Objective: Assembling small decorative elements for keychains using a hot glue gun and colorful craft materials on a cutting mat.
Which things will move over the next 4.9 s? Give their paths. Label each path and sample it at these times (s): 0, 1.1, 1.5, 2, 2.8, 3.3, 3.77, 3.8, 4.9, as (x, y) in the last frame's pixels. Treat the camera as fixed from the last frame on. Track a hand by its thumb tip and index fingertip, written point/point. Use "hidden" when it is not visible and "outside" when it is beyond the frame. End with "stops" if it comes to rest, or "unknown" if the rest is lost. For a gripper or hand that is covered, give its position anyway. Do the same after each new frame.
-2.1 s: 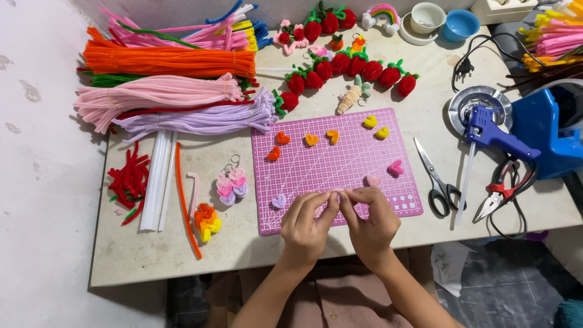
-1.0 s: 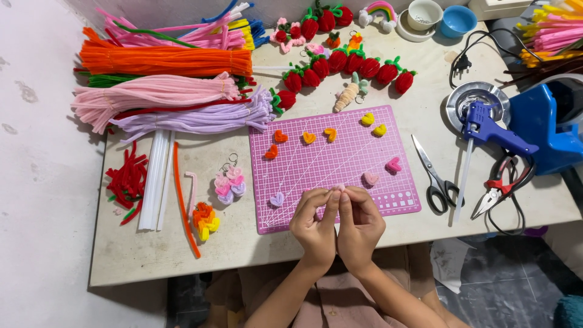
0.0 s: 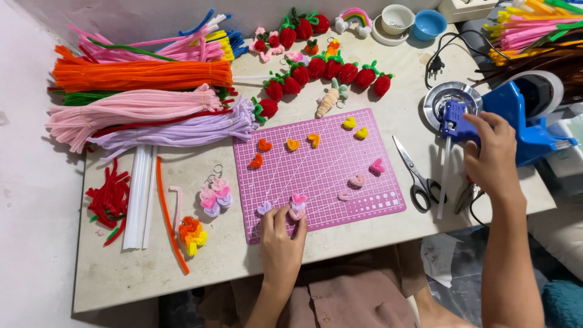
blue hot glue gun: (463, 127) (467, 173) (412, 199) (404, 198) (402, 197) (413, 201) (405, 202) stops
stack of pink and lilac pipe-cleaner hearts: (297, 206) (337, 192) (340, 203) (339, 203) (342, 202) (336, 205) stops
left hand: (304, 220)/(287, 207) (332, 205)/(327, 190) (333, 213)/(327, 199) (333, 213)/(327, 199) (331, 214)/(326, 204) stops
right hand: (472, 146)/(465, 116) (455, 198)/(431, 188) (404, 229)/(382, 213) (395, 226)/(380, 214) (392, 223)/(383, 209) (405, 229)/(387, 209) (401, 230)/(386, 221) (400, 231)/(384, 218) (401, 230)/(386, 210)

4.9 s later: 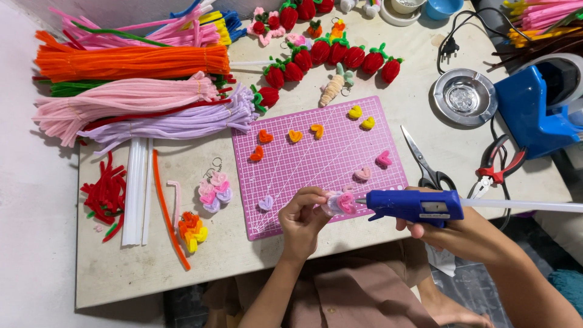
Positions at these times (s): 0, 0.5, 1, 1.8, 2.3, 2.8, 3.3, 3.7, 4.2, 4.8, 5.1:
blue hot glue gun: (419, 206) (414, 209) (408, 213) (476, 112) stops
stack of pink and lilac pipe-cleaner hearts: (340, 203) (338, 203) (335, 201) (311, 189) (320, 192) (325, 196) stops
left hand: (331, 210)/(325, 201) (330, 210)/(323, 201) (328, 209)/(319, 199) (308, 201)/(298, 189) (315, 204)/(300, 196) (319, 208)/(308, 201) stops
right hand: (408, 228)/(392, 206) (401, 231)/(394, 222) (398, 237)/(392, 223) (494, 129)/(500, 88) (351, 194)/(345, 192) (355, 189)/(354, 180) (351, 185)/(347, 181) (353, 191)/(352, 183) (351, 189)/(345, 185) (347, 194)/(346, 192) (345, 192)/(342, 194)

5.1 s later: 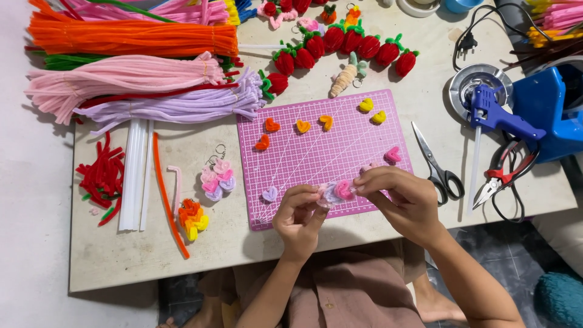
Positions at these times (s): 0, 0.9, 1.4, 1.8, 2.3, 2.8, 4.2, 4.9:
stack of pink and lilac pipe-cleaner hearts: (336, 192) (336, 192) (335, 191) (337, 194) (337, 193) (338, 190) (303, 173) (253, 185)
small pale pink pipe-cleaner piece: (354, 188) (352, 186) (352, 185) (353, 188) (353, 187) (353, 185) (311, 159) (254, 173)
left hand: (328, 203)/(318, 196) (328, 203)/(319, 196) (325, 202)/(316, 195) (331, 203)/(321, 196) (332, 202)/(322, 196) (332, 201)/(322, 194) (304, 190)/(292, 186) (259, 198)/(250, 194)
right hand: (359, 188)/(356, 190) (358, 186)/(358, 186) (358, 190)/(375, 180) (360, 190)/(378, 182) (359, 189)/(375, 185) (360, 185)/(375, 175) (392, 217)/(387, 226) (450, 190)/(446, 194)

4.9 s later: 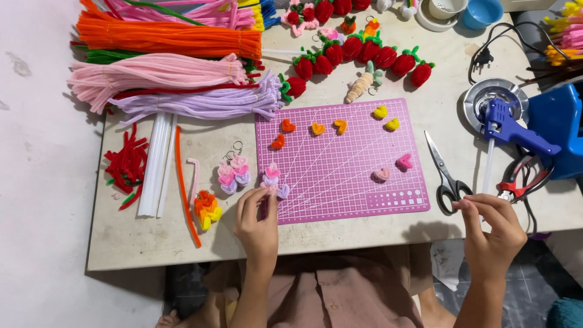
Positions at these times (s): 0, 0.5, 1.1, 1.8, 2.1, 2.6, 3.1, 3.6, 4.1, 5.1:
stack of pink and lilac pipe-cleaner hearts: (271, 179) (270, 179) (270, 182) (271, 184) (272, 185) (272, 183) (315, 200) (328, 201) (330, 201) (338, 188)
small pale pink pipe-cleaner piece: (272, 169) (272, 166) (272, 171) (272, 172) (273, 172) (271, 172) (317, 185) (327, 189) (329, 188) (346, 181)
left hand: (274, 193)/(267, 188) (279, 198)/(280, 191) (266, 196)/(265, 194) (266, 192)/(264, 190) (253, 197)/(256, 200) (269, 195)/(269, 187) (309, 214)/(304, 207) (320, 213)/(321, 210) (326, 213)/(325, 210) (337, 200)/(334, 182)
right hand: (464, 198)/(459, 202) (425, 201)/(429, 190) (388, 206)/(385, 212) (378, 206)/(375, 211) (307, 216)/(304, 205) (393, 199)/(391, 190) (315, 225)/(307, 197) (326, 218)/(315, 207) (331, 214)/(320, 205) (399, 173)/(385, 173)

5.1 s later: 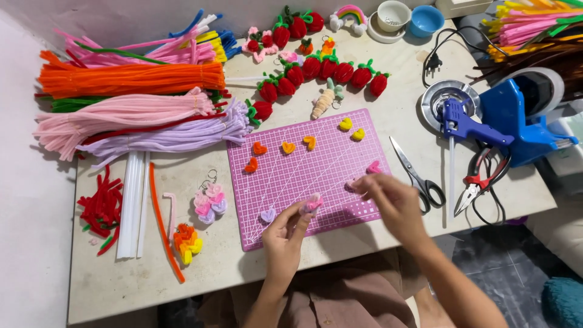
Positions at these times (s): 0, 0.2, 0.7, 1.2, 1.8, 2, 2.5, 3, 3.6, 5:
stack of pink and lilac pipe-cleaner hearts: (310, 206) (314, 201) (304, 198) (304, 193) (304, 195) (305, 195) stops
left hand: (310, 218)/(307, 199) (310, 213)/(304, 198) (301, 210)/(291, 198) (301, 206)/(291, 196) (300, 208)/(290, 201) stops
right hand: (366, 184)/(354, 185) (404, 95)/(414, 90) (418, 27)/(417, 20) (428, 27)/(414, 30) (431, 26)/(417, 32) (435, 27)/(425, 30) (439, 12)/(430, 15) (443, 16)/(428, 16) (428, 24)/(424, 25) (428, 14)/(424, 13)

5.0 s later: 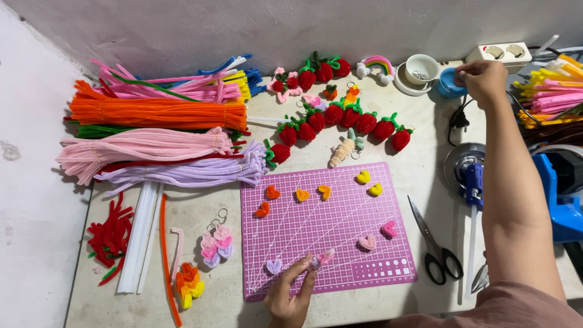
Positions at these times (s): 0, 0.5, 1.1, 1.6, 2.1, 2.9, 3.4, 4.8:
right hand: (461, 72)/(456, 70) (466, 71)/(464, 69) (468, 80)/(467, 76) (463, 73)/(464, 72) (464, 75)/(461, 77) (471, 63)/(472, 62) (473, 63)/(476, 61) (470, 78)/(466, 74)

